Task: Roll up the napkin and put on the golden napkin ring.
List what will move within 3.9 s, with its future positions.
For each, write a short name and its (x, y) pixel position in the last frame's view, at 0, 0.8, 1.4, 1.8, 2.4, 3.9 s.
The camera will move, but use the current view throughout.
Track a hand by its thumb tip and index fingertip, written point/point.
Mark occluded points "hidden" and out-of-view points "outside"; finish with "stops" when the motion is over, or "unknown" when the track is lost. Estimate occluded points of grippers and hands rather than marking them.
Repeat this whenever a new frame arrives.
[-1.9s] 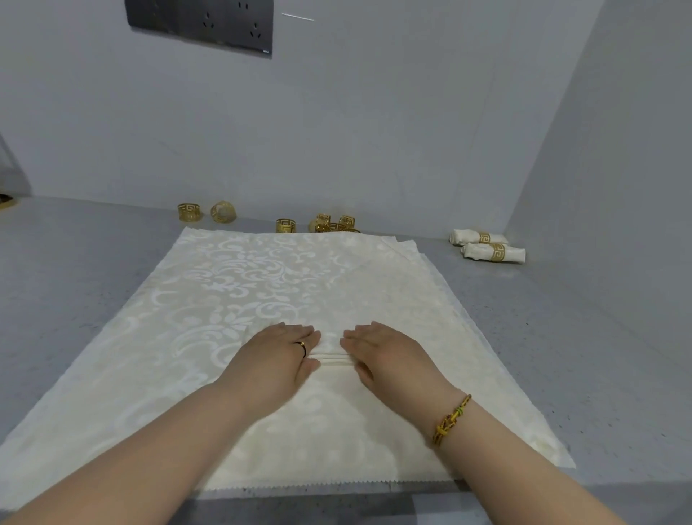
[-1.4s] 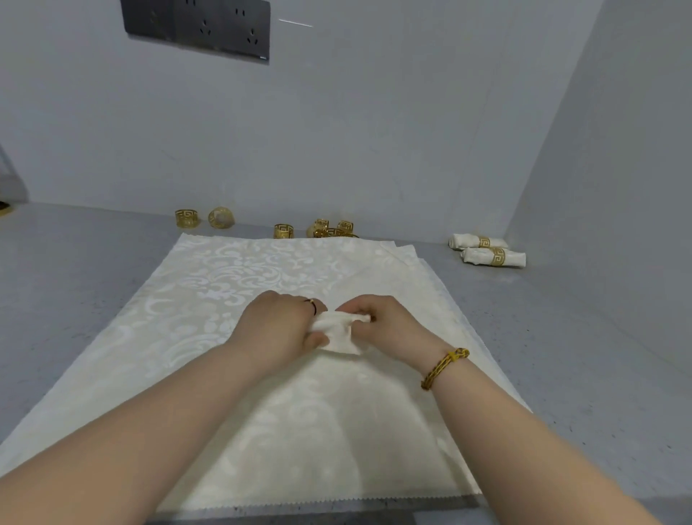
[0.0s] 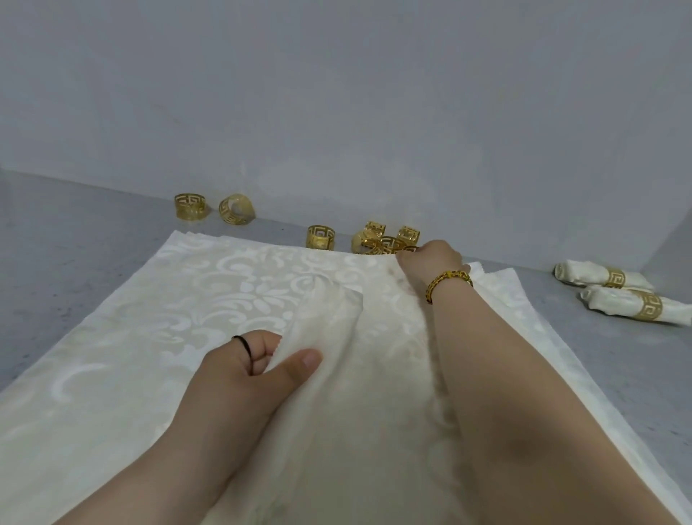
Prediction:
cream patterned napkin: (294, 379) (299, 398) (366, 487) outside outside outside
golden napkin ring: (411, 251) (440, 411) (563, 480) outside outside outside
left hand: (320, 349)/(317, 369) (329, 350)/(313, 369) (408, 430)/(384, 454) (436, 458)/(481, 426) (432, 482)/(494, 519) outside/(488, 423)
right hand: (405, 255)/(415, 266) (417, 390)/(419, 340) (529, 431)/(516, 392) (581, 484)/(537, 403) (501, 452)/(482, 451) (453, 490)/(429, 480)

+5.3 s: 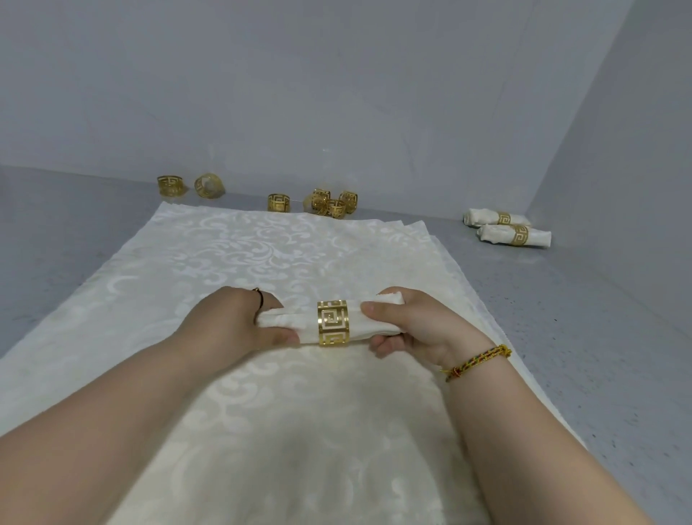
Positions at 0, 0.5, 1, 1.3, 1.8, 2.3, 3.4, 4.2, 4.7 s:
cream patterned napkin: (319, 324) (316, 303) (308, 310) (316, 323) (329, 321) (461, 277) (518, 240) stops
golden napkin ring: (333, 323) (326, 303) (326, 311) (326, 324) (334, 321) (472, 277) (524, 240) stops
left hand: (312, 339)/(292, 320) (303, 289)/(293, 289) (289, 273)/(293, 293) (292, 280)/(280, 266) (280, 344)/(288, 304) (429, 281)/(424, 242) (496, 238)/(489, 220) (499, 236)/(485, 211) (448, 266)/(462, 263)
right hand: (357, 306)/(369, 308) (352, 295)/(359, 291) (318, 346)/(316, 298) (334, 339)/(342, 264) (373, 332)/(379, 291) (510, 275)/(500, 265) (525, 258)/(520, 246) (524, 257)/(523, 240) (524, 272)/(514, 263)

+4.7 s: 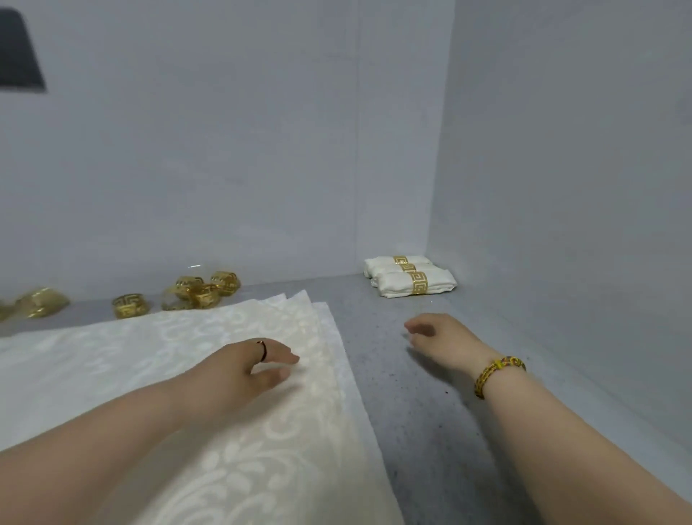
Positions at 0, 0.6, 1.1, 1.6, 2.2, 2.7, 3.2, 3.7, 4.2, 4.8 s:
cream patterned napkin: (162, 373) (162, 373) (162, 373) (166, 428) (168, 420) (171, 419) (169, 420) (177, 407) (174, 415) (181, 404)
right hand: (406, 335)/(399, 323) outside outside outside outside outside outside outside outside outside

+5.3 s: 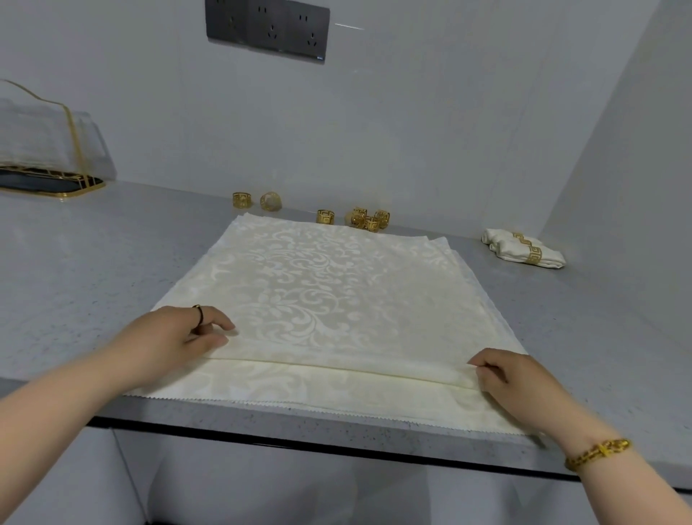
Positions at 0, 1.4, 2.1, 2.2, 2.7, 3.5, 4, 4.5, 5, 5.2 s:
left hand: (229, 330)/(237, 330) (235, 328)/(237, 325) (244, 316)/(228, 328) (239, 314)/(231, 320) (237, 325)/(235, 320) (227, 323)/(232, 313) (229, 346)/(243, 328) (235, 313)/(235, 309) (242, 323)/(249, 287) (238, 305)/(244, 302)
right hand: (475, 361)/(459, 362) (457, 341)/(438, 341) (445, 339)/(443, 351) (443, 331)/(445, 345) (438, 346)/(429, 333) (455, 341)/(442, 339) (442, 350)/(439, 338) (451, 339)/(446, 340) (441, 349)/(430, 336) (452, 341)/(439, 333)

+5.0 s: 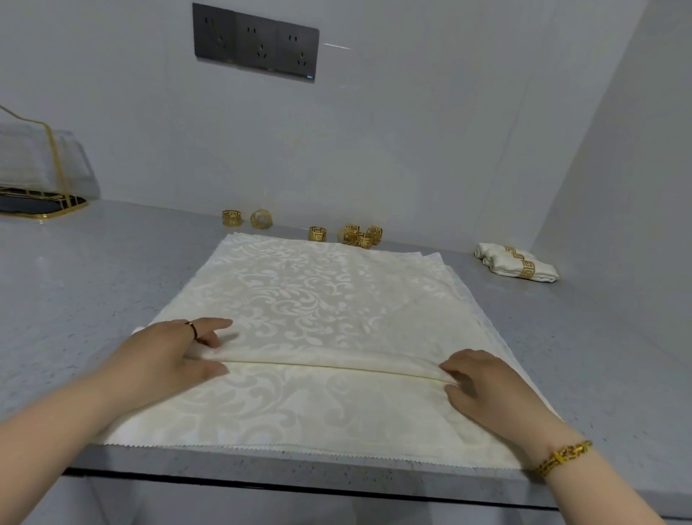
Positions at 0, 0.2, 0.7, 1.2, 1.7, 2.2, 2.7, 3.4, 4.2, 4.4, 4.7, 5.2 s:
cream patterned napkin: (329, 347) (331, 344) (331, 339) (331, 336) (332, 363) (333, 353) (333, 343) (333, 334) (334, 357) (337, 355) (336, 348) (335, 340)
left hand: (232, 355)/(239, 316) (227, 335)/(233, 332) (219, 338)/(228, 326) (232, 330)/(242, 317) (216, 356)/(218, 360) (221, 333)/(234, 325) (229, 321)/(240, 307) (238, 327)/(238, 331) (233, 337)/(235, 323) (247, 341)/(245, 339) (240, 332)/(236, 342) (249, 327)/(243, 336)
right hand: (441, 376)/(429, 361) (452, 366)/(438, 357) (448, 343)/(439, 332) (439, 348)/(431, 347) (463, 400)/(449, 399) (449, 356)/(435, 348) (447, 346)/(434, 340) (436, 340)/(428, 343) (455, 353)/(440, 343) (448, 354)/(438, 362) (441, 344)/(440, 354) (439, 348)/(433, 348)

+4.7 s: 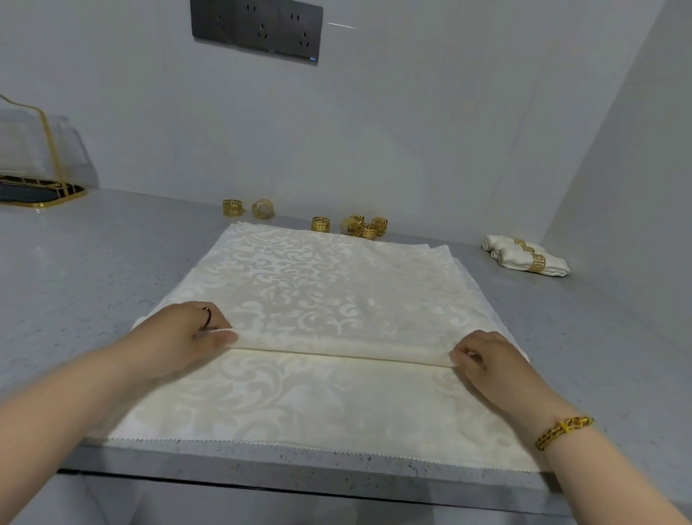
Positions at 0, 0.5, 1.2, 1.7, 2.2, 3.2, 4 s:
left hand: (238, 328)/(234, 339) (248, 322)/(242, 332) (228, 353)/(236, 364) (242, 323)/(252, 301) (254, 328)/(263, 330) (275, 345)/(280, 311) (255, 319)/(265, 315)
right hand: (448, 342)/(447, 352) (445, 346)/(440, 346) (451, 361)/(440, 356) (444, 340)/(440, 340) (444, 354)/(432, 354) (447, 361)/(434, 338) (441, 336)/(427, 340)

